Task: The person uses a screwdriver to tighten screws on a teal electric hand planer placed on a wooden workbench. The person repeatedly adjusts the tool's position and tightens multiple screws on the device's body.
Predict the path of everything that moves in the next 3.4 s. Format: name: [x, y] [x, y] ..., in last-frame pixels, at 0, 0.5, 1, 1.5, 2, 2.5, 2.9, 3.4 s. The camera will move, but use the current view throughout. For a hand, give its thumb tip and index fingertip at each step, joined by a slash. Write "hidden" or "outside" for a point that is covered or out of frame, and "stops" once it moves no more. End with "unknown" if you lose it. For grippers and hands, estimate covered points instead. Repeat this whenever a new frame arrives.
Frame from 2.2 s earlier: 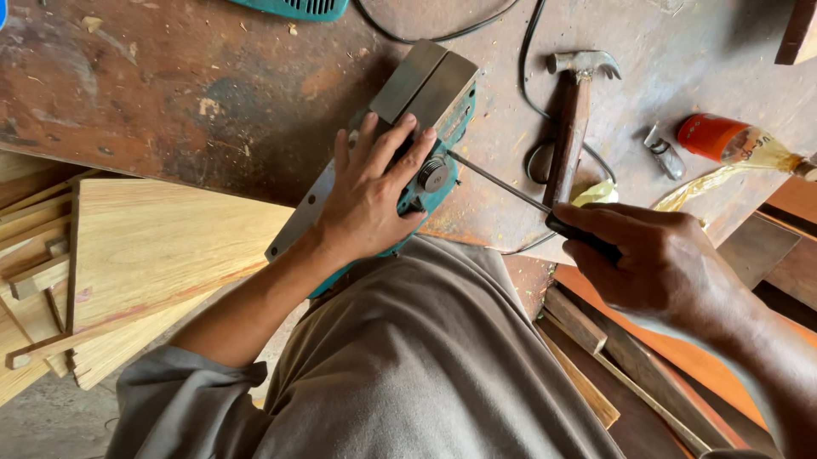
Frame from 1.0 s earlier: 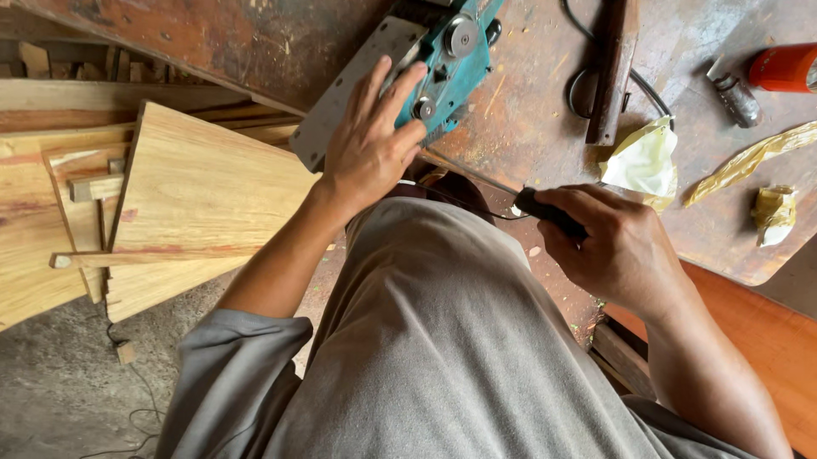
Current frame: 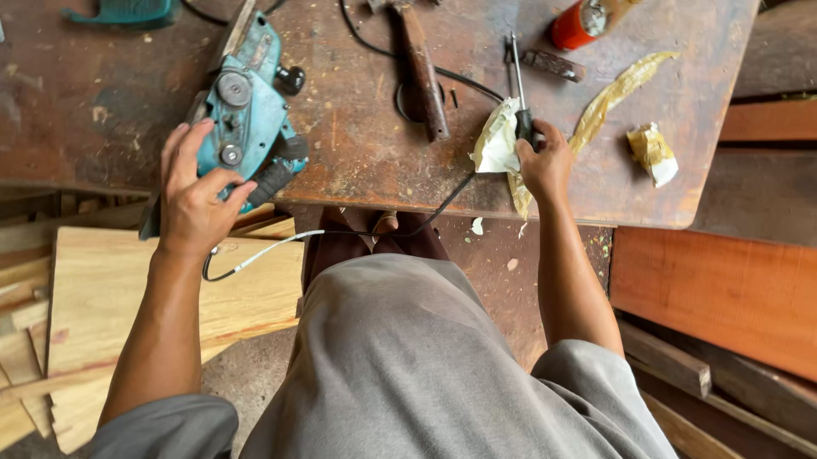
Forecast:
teal electric hand planer: [236, 121] [243, 109] [232, 86] [202, 137] [185, 121] stops
small red-handled screwdriver: hidden hidden hidden [323, 210] [297, 204] [279, 205] [281, 207] [230, 190]
left hand: [250, 191]/[236, 180] [263, 182]/[248, 173] [257, 169]/[256, 155] [345, 220]/[358, 218] [238, 181]/[232, 162] [232, 166]/[233, 167] stops
right hand: [523, 140]/[537, 119] outside outside [320, 208]/[324, 157] [311, 226]/[309, 207] [290, 222]/[286, 205] [293, 224]/[286, 207] [255, 194]/[242, 144]

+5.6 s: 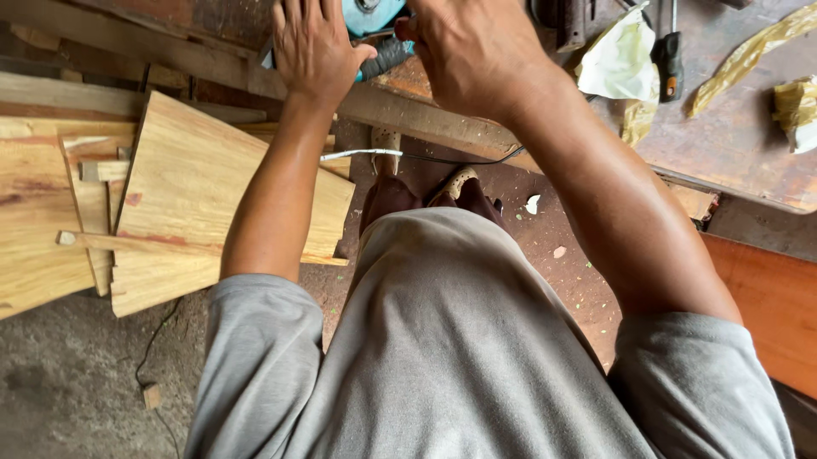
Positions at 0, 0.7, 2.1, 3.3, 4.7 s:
teal electric hand planer: [360, 23] [363, 6] outside outside outside
small red-handled screwdriver: [406, 28] [378, 31] [352, 4] [350, 13] [359, 16]
left hand: [374, 41]/outside [371, 29]/outside outside outside outside/[352, 16]
right hand: [417, 33]/[420, 20] [369, 49]/[385, 14] [380, 17]/outside [364, 21]/outside [383, 44]/outside

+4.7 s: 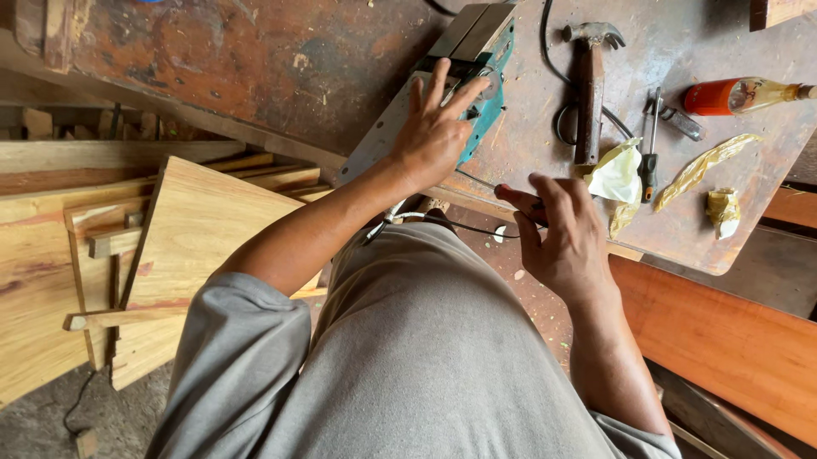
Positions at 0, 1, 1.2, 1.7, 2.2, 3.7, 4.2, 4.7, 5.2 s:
teal electric hand planer: [453, 99] [461, 105] [458, 104] [454, 102] [459, 103] [456, 113] [443, 110] [438, 110] [430, 105]
left hand: [451, 129]/[443, 148] [470, 154]/[459, 139] [467, 147]/[461, 143] [461, 149]/[457, 137] [463, 144]/[458, 136] [434, 161]/[472, 120] [430, 154]/[471, 121] [440, 160]/[468, 115] [430, 151]/[442, 146]
right hand: [513, 210]/[526, 181] [516, 206]/[553, 160] [524, 212]/[544, 161] [515, 201]/[561, 145] [514, 197]/[553, 142] [521, 193]/[524, 178] [526, 202]/[514, 189] [523, 174]/[514, 149] [518, 185]/[516, 167]

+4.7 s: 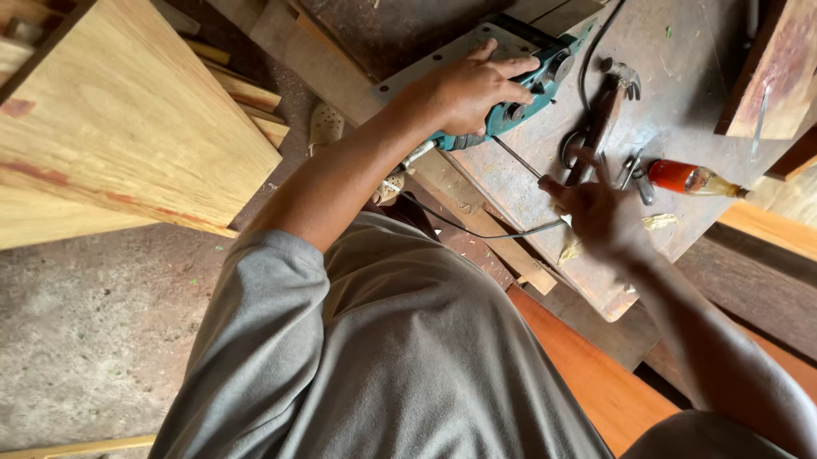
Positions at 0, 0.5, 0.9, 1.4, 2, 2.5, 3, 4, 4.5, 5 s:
teal electric hand planer: [504, 77] [501, 67] [491, 66] [506, 76] [508, 75] [510, 70] [517, 75] [520, 88] [506, 90] [527, 79]
small red-handled screwdriver: [544, 181] [535, 172] [532, 172] [543, 181] [539, 179] [539, 183] [545, 183] [532, 189] [523, 196] [537, 182]
left hand: [479, 127]/[529, 96] [477, 112]/[487, 114] [490, 106]/[474, 118] [466, 99]/[517, 95] [479, 122]/[520, 98] [481, 119]/[521, 96] [482, 129]/[521, 106] [479, 132]/[520, 105] [465, 142]/[517, 104] [475, 145]/[532, 100]
right hand: [569, 174]/[568, 147] [552, 184]/[556, 166] [538, 185]/[545, 171] [565, 170]/[577, 145] [541, 198]/[529, 174] [557, 197]/[555, 159] [553, 199]/[541, 184] [546, 199]/[543, 183] [534, 205]/[539, 194] [556, 189]/[542, 182]

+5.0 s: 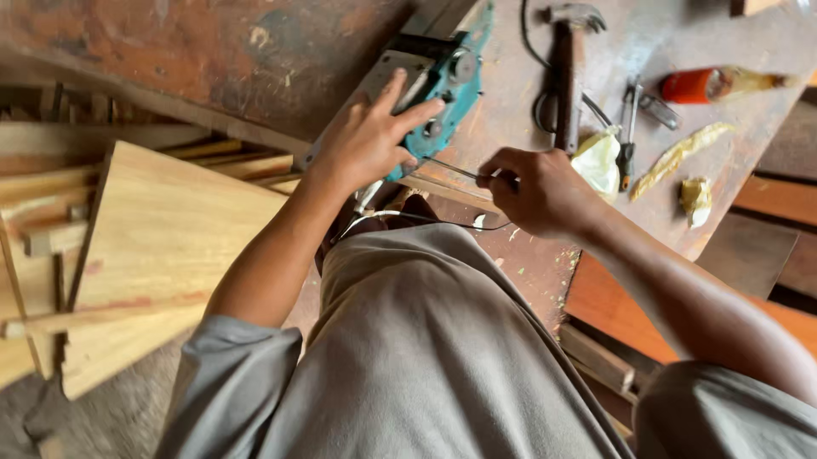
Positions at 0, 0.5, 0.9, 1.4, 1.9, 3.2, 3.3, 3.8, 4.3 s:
teal electric hand planer: [428, 92] [436, 105] [445, 105] [440, 110] [439, 118] [416, 117] [417, 116] [421, 111] [416, 110]
black-handled screwdriver: [628, 143] [628, 143] [628, 143] [628, 143] [618, 164] [499, 212] [500, 209] [502, 181] [488, 183]
small red-handled screwdriver: [481, 179] [529, 212] [523, 175] [519, 175] [527, 164] stops
left hand: [411, 168]/[441, 108] [407, 149]/[400, 135] [401, 145]/[409, 131] [402, 150]/[403, 138] [405, 153]/[398, 148] [405, 153]/[399, 144] [405, 153]/[399, 146] [409, 151]/[403, 143] [415, 155]/[414, 140]
right hand: [494, 185]/[482, 180] [531, 228]/[535, 208] [524, 189]/[531, 175] [523, 193]/[535, 177] [615, 183]/[622, 181] [523, 225]/[529, 208] [522, 223]/[528, 206] [535, 196]/[574, 145] [512, 192]/[559, 127]

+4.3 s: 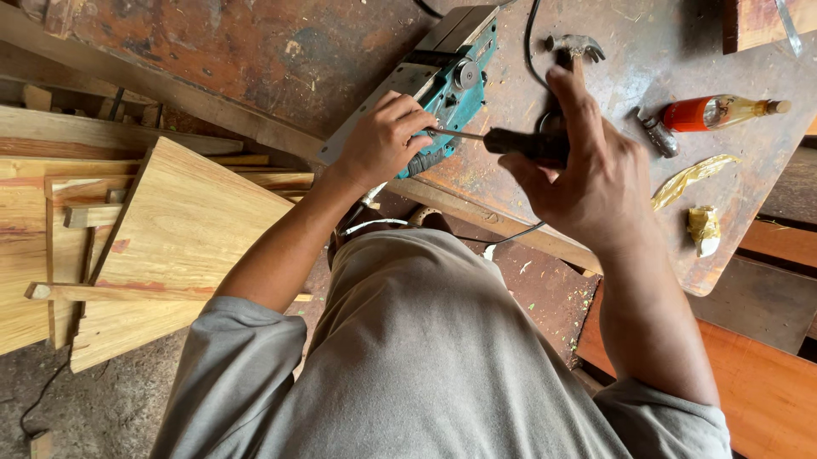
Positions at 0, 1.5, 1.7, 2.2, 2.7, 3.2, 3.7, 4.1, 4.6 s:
teal electric hand planer: [434, 97] [419, 106] [432, 113] [435, 104] stops
black-handled screwdriver: [493, 140] [511, 154] [551, 153] [529, 160] [503, 161] [501, 152] stops
left hand: [431, 140]/[431, 124] [410, 142]/[416, 123] [415, 143]/[425, 127] [416, 140]/[429, 116] [421, 132]/[426, 114] [428, 132]/[424, 123] stops
right hand: [517, 155]/[557, 84] [511, 182]/[546, 105] [508, 168]/[552, 86] [520, 167]/[543, 110] [522, 172]/[570, 93] [528, 172]/[575, 77] [534, 159]/[588, 77] [543, 150]/[583, 110] [542, 155]/[581, 95]

